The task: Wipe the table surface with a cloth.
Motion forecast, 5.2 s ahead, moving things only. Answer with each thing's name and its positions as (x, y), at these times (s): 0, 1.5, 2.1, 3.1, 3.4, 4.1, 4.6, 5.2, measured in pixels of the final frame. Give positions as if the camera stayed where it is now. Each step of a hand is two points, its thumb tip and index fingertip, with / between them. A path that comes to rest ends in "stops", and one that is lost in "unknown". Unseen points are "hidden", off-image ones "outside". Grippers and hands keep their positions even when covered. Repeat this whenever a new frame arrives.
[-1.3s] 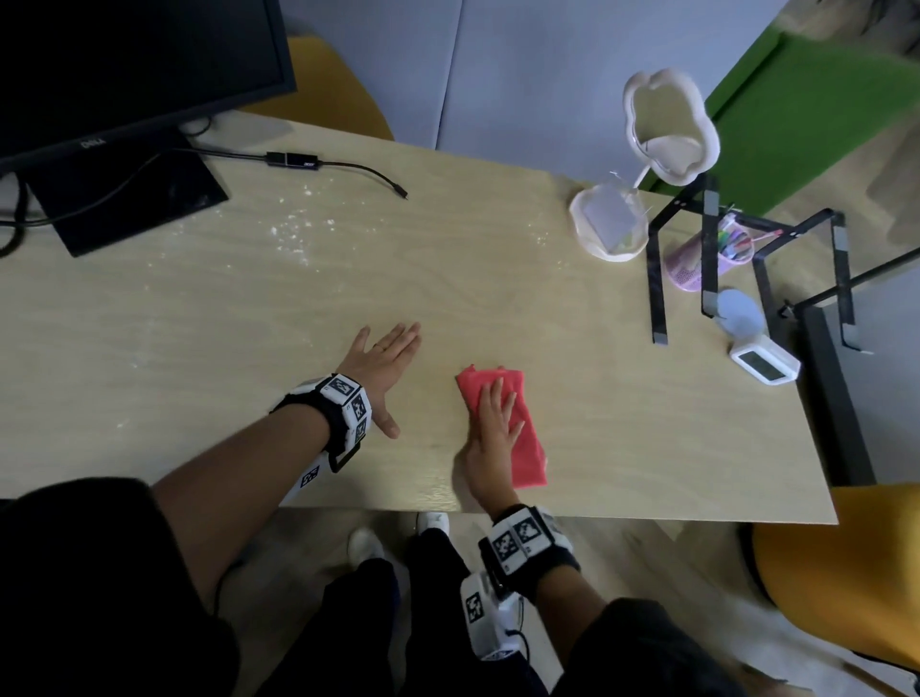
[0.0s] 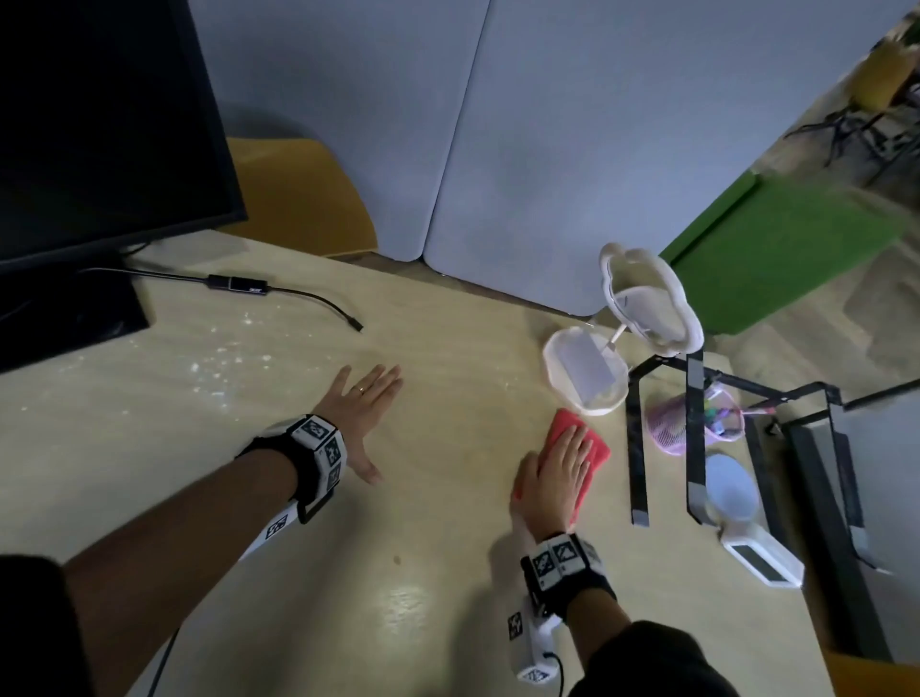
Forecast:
red cloth: (569, 460) (533, 308) (462, 326) (432, 422) (465, 389) (344, 368) (286, 325) (195, 377)
left hand: (381, 481)/(398, 375) (379, 456)/(392, 349) (379, 452)/(388, 353) (182, 507)/(115, 433) (104, 550)/(20, 448) (104, 548)/(23, 446) (103, 553)/(3, 449) (100, 553)/(19, 447)
right hand: (539, 452)/(573, 434) (526, 319)/(527, 294) (439, 327)/(432, 294) (439, 399)/(413, 383) (460, 378)/(448, 368) (307, 375)/(338, 339) (246, 324)/(270, 293) (194, 383)/(158, 379)

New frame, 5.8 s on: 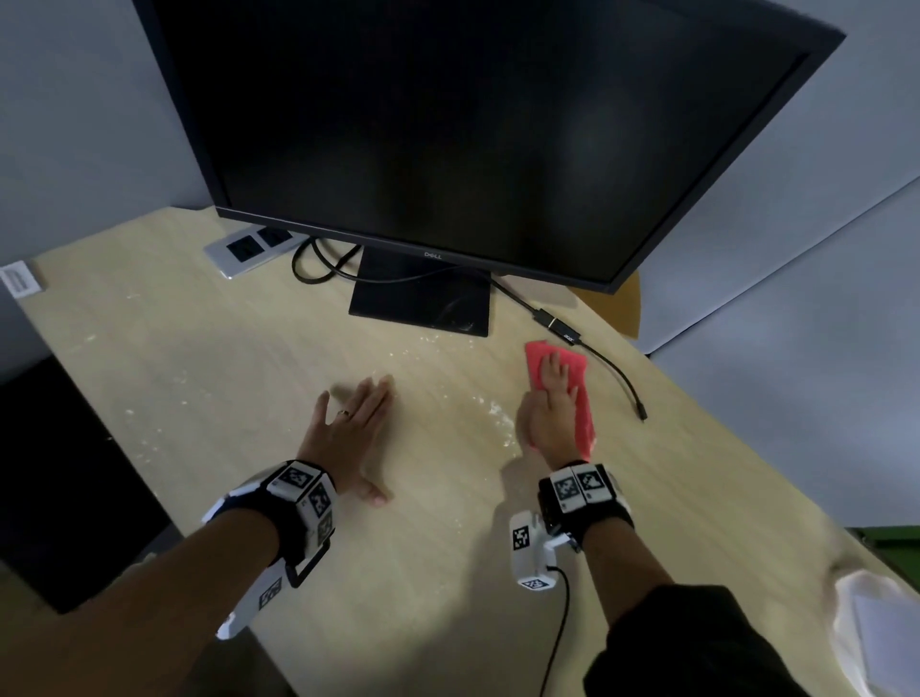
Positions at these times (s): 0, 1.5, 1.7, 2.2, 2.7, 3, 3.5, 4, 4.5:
red cloth: (563, 394) (493, 490) (460, 505) (558, 474) (467, 490) (435, 515) (404, 599) outside outside
left hand: (387, 503)/(385, 386) (389, 503)/(388, 388) (391, 502)/(385, 388) (313, 590)/(307, 443) (298, 604)/(305, 450) (295, 603)/(305, 451) (296, 603)/(289, 459) (291, 599)/(279, 501) (261, 595)/(268, 497)
right hand: (541, 391)/(550, 355) (452, 497)/(473, 435) (439, 526)/(423, 470) (560, 461)/(544, 445) (438, 500)/(435, 448) (406, 533)/(396, 477) (393, 630)/(348, 611) outside outside

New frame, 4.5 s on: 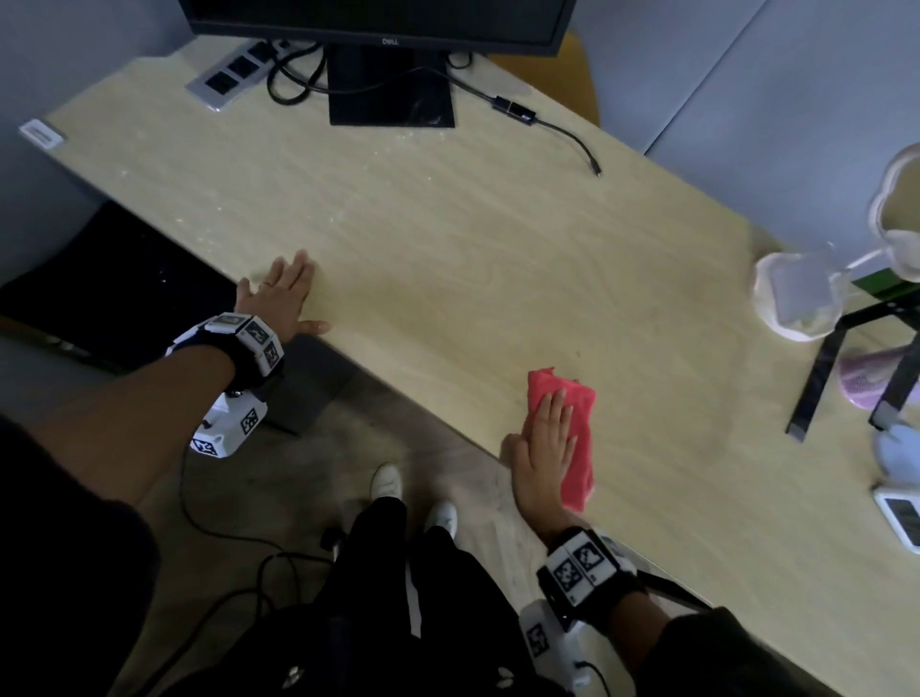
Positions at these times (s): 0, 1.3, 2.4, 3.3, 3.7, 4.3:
red cloth: (563, 434) (383, 324) (475, 156) (404, 149) (358, 150) (431, 144)
left hand: (326, 326)/(310, 264) (321, 310)/(311, 261) (254, 220)/(234, 172) (254, 215)/(233, 159) stops
right hand: (520, 439)/(550, 392) (351, 343)/(367, 285) (468, 145)/(447, 137) (371, 148)/(386, 115) (351, 154)/(334, 137) (401, 146)/(415, 118)

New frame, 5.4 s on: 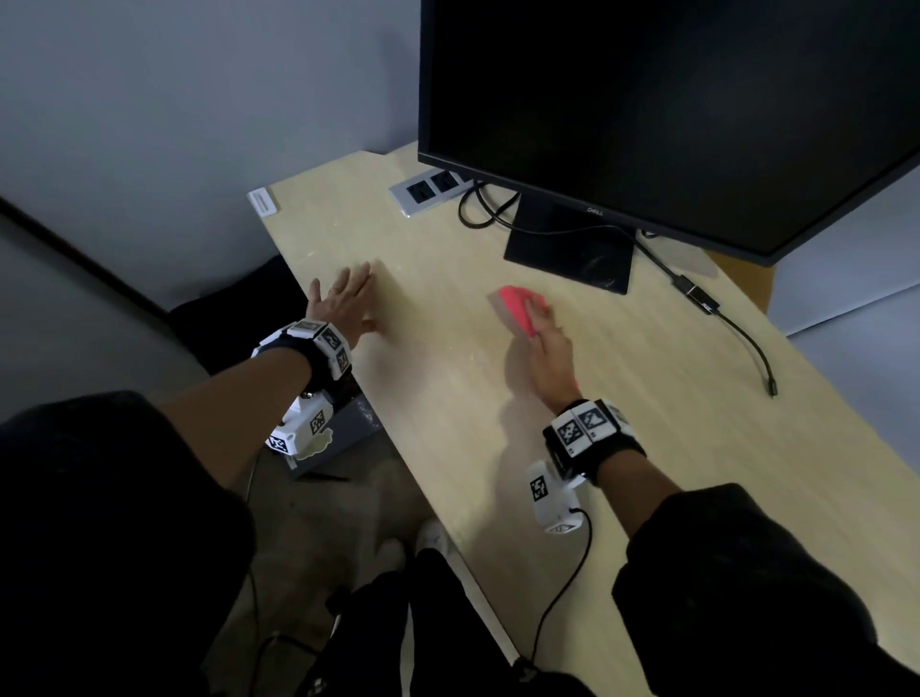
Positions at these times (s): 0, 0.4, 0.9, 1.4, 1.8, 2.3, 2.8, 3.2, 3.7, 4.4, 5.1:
red cloth: (525, 313) (550, 344) (473, 384) (408, 355) (392, 310) (360, 227) (323, 227) (326, 264) (383, 345) (430, 246) (377, 313)
left hand: (376, 324)/(371, 272) (308, 288)/(316, 255) (311, 288)/(315, 246) (306, 272)/(303, 231) (262, 237)/(271, 205) (245, 241)/(267, 200) (237, 238)/(255, 190) (246, 235)/(257, 190) (288, 246)/(279, 206) (303, 272)/(290, 219) (313, 285)/(316, 245)
right hand: (526, 332)/(522, 299) (520, 348)/(533, 308) (426, 373)/(466, 343) (376, 331)/(393, 332) (341, 283)/(367, 289) (307, 235)/(336, 200) (297, 250)/(277, 212) (306, 291)/(278, 260) (372, 367)/(338, 350) (393, 248)/(408, 208) (368, 339)/(327, 309)

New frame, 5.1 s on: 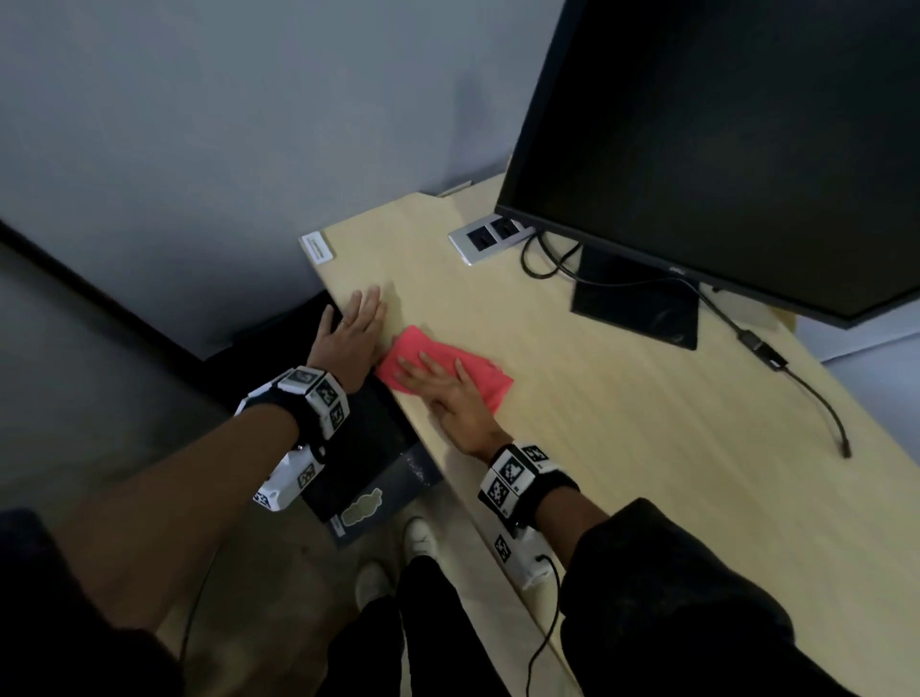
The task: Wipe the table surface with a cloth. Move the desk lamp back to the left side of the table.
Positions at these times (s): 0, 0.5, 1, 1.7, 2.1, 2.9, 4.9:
red cloth: (444, 371) (518, 450) (636, 540) (592, 598) outside outside outside
left hand: (378, 341)/(381, 298) (427, 434)/(425, 402) (436, 421)/(445, 381) (440, 422)/(439, 383) (486, 491)/(487, 441) (774, 672)/(772, 620) unknown
right hand: (438, 401)/(396, 370) (515, 490)/(482, 459) (654, 594)/(627, 552) (602, 678)/(589, 618) outside outside unknown

